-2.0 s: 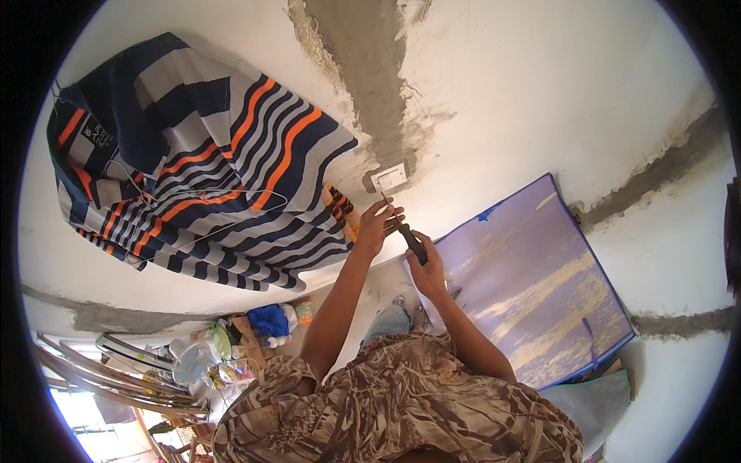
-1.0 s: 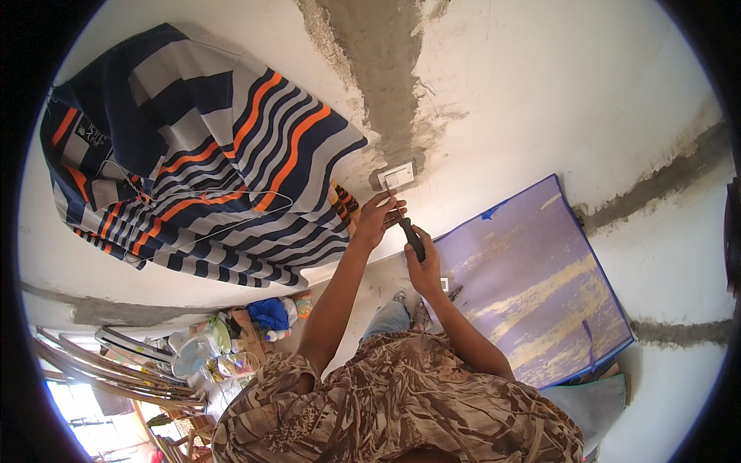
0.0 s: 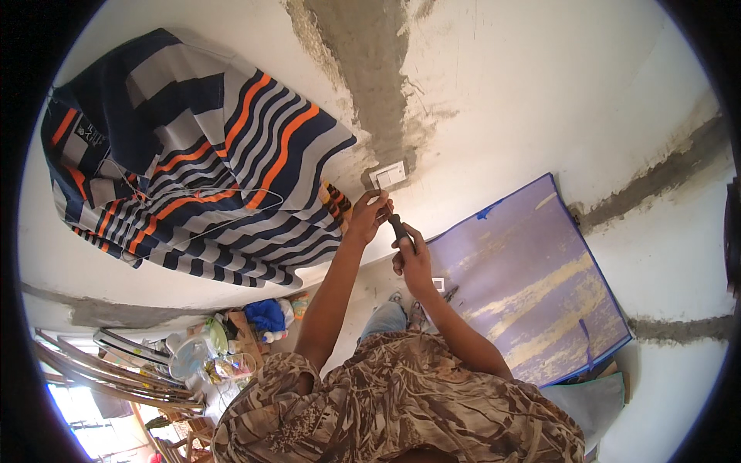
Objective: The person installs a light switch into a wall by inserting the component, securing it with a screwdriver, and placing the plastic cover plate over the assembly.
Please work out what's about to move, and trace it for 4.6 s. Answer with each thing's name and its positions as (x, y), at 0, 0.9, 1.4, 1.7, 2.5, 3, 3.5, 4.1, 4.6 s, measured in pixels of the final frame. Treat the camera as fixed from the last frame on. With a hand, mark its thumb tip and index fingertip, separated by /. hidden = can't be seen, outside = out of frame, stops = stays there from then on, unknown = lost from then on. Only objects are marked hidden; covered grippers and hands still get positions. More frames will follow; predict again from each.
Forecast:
black-handled screwdriver: (397, 226) (394, 219) (429, 321) (427, 306) (413, 278) (432, 290) (421, 272) (412, 151) (414, 150)
left hand: (386, 193)/(384, 194) (384, 186)/(383, 190) (427, 323)/(436, 329) (428, 318)/(436, 323) (423, 304)/(428, 304) (393, 219)/(387, 210) (402, 177)/(396, 166) (378, 171)/(364, 157) (380, 170)/(359, 153)
right hand: (412, 237)/(405, 224) (396, 234)/(402, 214) (425, 329)/(430, 324) (423, 315)/(426, 310) (413, 282)/(414, 277) (432, 293)/(429, 291) (417, 274)/(418, 276) (395, 160)/(406, 146) (397, 162)/(407, 148)

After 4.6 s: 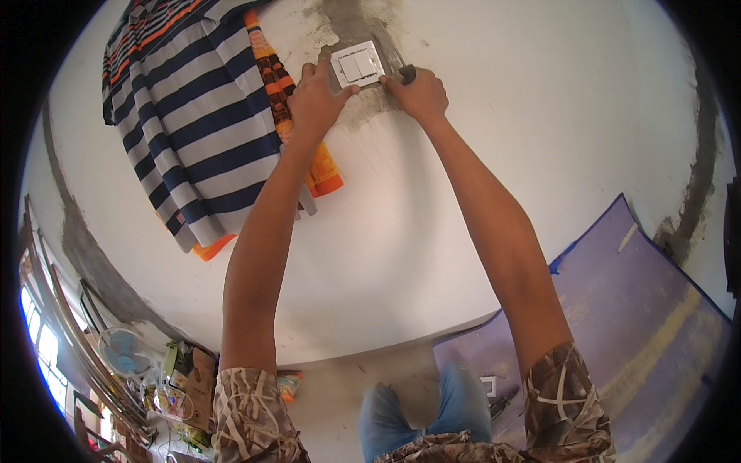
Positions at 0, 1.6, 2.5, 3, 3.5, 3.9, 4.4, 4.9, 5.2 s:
black-handled screwdriver: (406, 73) hidden hidden hidden (546, 371) (451, 128) (397, 88) (454, 107) (468, 73)
left hand: (360, 89)/(328, 56) (334, 82)/(325, 48) (343, 86)/(330, 48) (369, 83)/(354, 45) (363, 85)/(342, 52) (347, 90)/(328, 60) (346, 95)/(328, 62) stops

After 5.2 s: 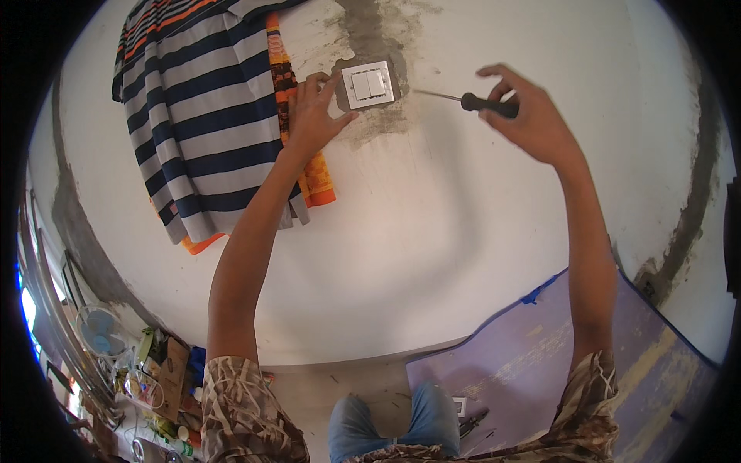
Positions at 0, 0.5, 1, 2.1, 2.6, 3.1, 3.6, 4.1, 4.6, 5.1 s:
black-handled screwdriver: (475, 103) (474, 90) (407, 88) (471, 367) (471, 367) (471, 367) (465, 372) (460, 361) (498, 203) (638, 204)
left hand: (354, 113)/(338, 71) (348, 111)/(338, 68) (350, 110)/(342, 67) (353, 108)/(345, 66) (355, 108)/(344, 67) (350, 112)/(338, 79) (335, 195)/(353, 173) (358, 122)/(355, 89) (355, 107)/(343, 66) (350, 110)/(341, 70)
right hand: (488, 114)/(492, 90) (483, 74)/(504, 54) (398, 103)/(405, 79) (400, 99)/(395, 69) (396, 102)/(393, 66) (431, 135)/(438, 108) (457, 377)/(454, 371) (469, 360)/(467, 353) (510, 196)/(521, 172) (462, 73)/(475, 56)

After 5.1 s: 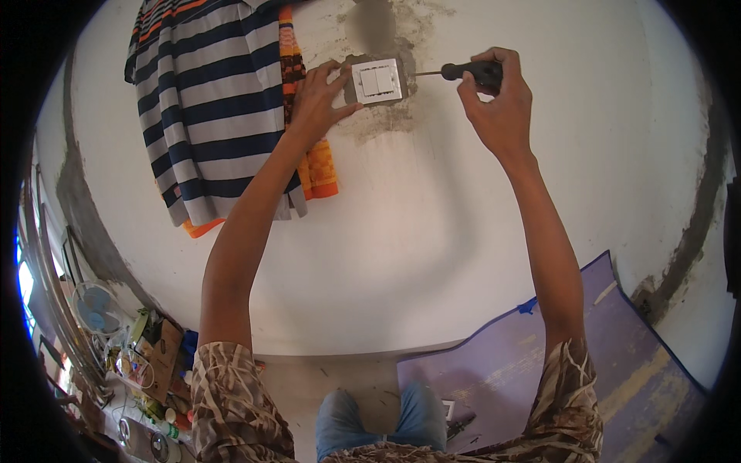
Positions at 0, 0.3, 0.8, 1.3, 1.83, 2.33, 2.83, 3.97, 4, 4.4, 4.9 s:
black-handled screwdriver: (459, 72) (419, 74) (404, 76) (419, 71) (386, 82) (369, 79) (398, 77) (385, 81) (387, 79) (379, 83) (369, 83)
left hand: (357, 106)/(350, 67) (358, 107)/(351, 67) (358, 106)/(350, 68) (356, 107)/(350, 72) (359, 106)/(352, 70) (364, 106)/(354, 64) (386, 100)/(377, 64) (382, 97)/(381, 57) (386, 96)/(385, 56) (387, 96)/(389, 54) (390, 95)/(397, 54)
right hand: (467, 75)/(481, 59) (436, 73)/(444, 52) (427, 76)/(432, 51) (430, 75)/(437, 54) (420, 79)/(403, 61) (428, 82)/(398, 56) (431, 89)/(399, 66) (428, 72)/(405, 74) (432, 71)/(411, 74) (430, 71)/(410, 67) (419, 70)/(417, 63)

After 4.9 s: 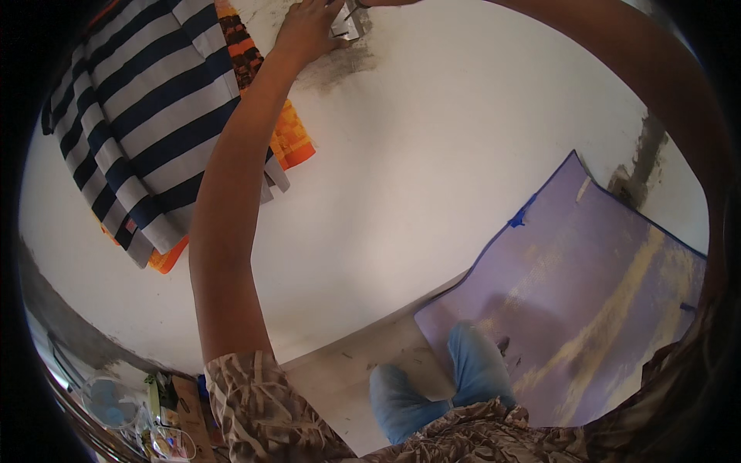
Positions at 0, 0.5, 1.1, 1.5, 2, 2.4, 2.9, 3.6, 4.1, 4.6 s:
black-handled screwdriver: (358, 5) (367, 2) (370, 5) (366, 3) (517, 297) (525, 389) (546, 367) (540, 369) stops
white square switch cover plate: (482, 342) (482, 342) (482, 342) (482, 342) (482, 342) (482, 342) (482, 342) (483, 329) (487, 265) (421, 257)
left hand: (342, 39)/outside (343, 38)/outside (311, 51)/(301, 22) (312, 65)/(296, 23) (311, 69)/(289, 32) (303, 73)/(283, 37) (392, 309)/(386, 292) (374, 415)/(387, 422) (329, 288)/(332, 275) (400, 249)/(393, 252)
right hand: outside outside (386, 0)/outside (371, 8)/outside (508, 297)/(514, 283) (513, 394)/(521, 386) (537, 376)/(545, 363) (486, 327)/(486, 320) (496, 241)/(487, 249) (429, 221)/(420, 238)

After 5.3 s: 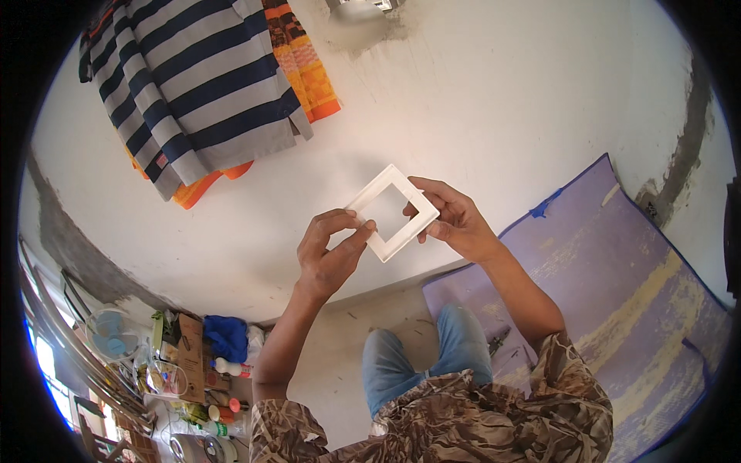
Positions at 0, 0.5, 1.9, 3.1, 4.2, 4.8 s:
white square switch cover plate: (391, 212) (390, 217) outside stops
left hand: (364, 230)/(373, 225) (369, 238)/(355, 245) outside (350, 20)/outside (310, 13)/(307, 15) outside
right hand: (426, 228)/(409, 181) (426, 230)/(413, 175) (391, 0)/outside (396, 14)/outside (430, 41)/(427, 36) (389, 9)/(391, 9)

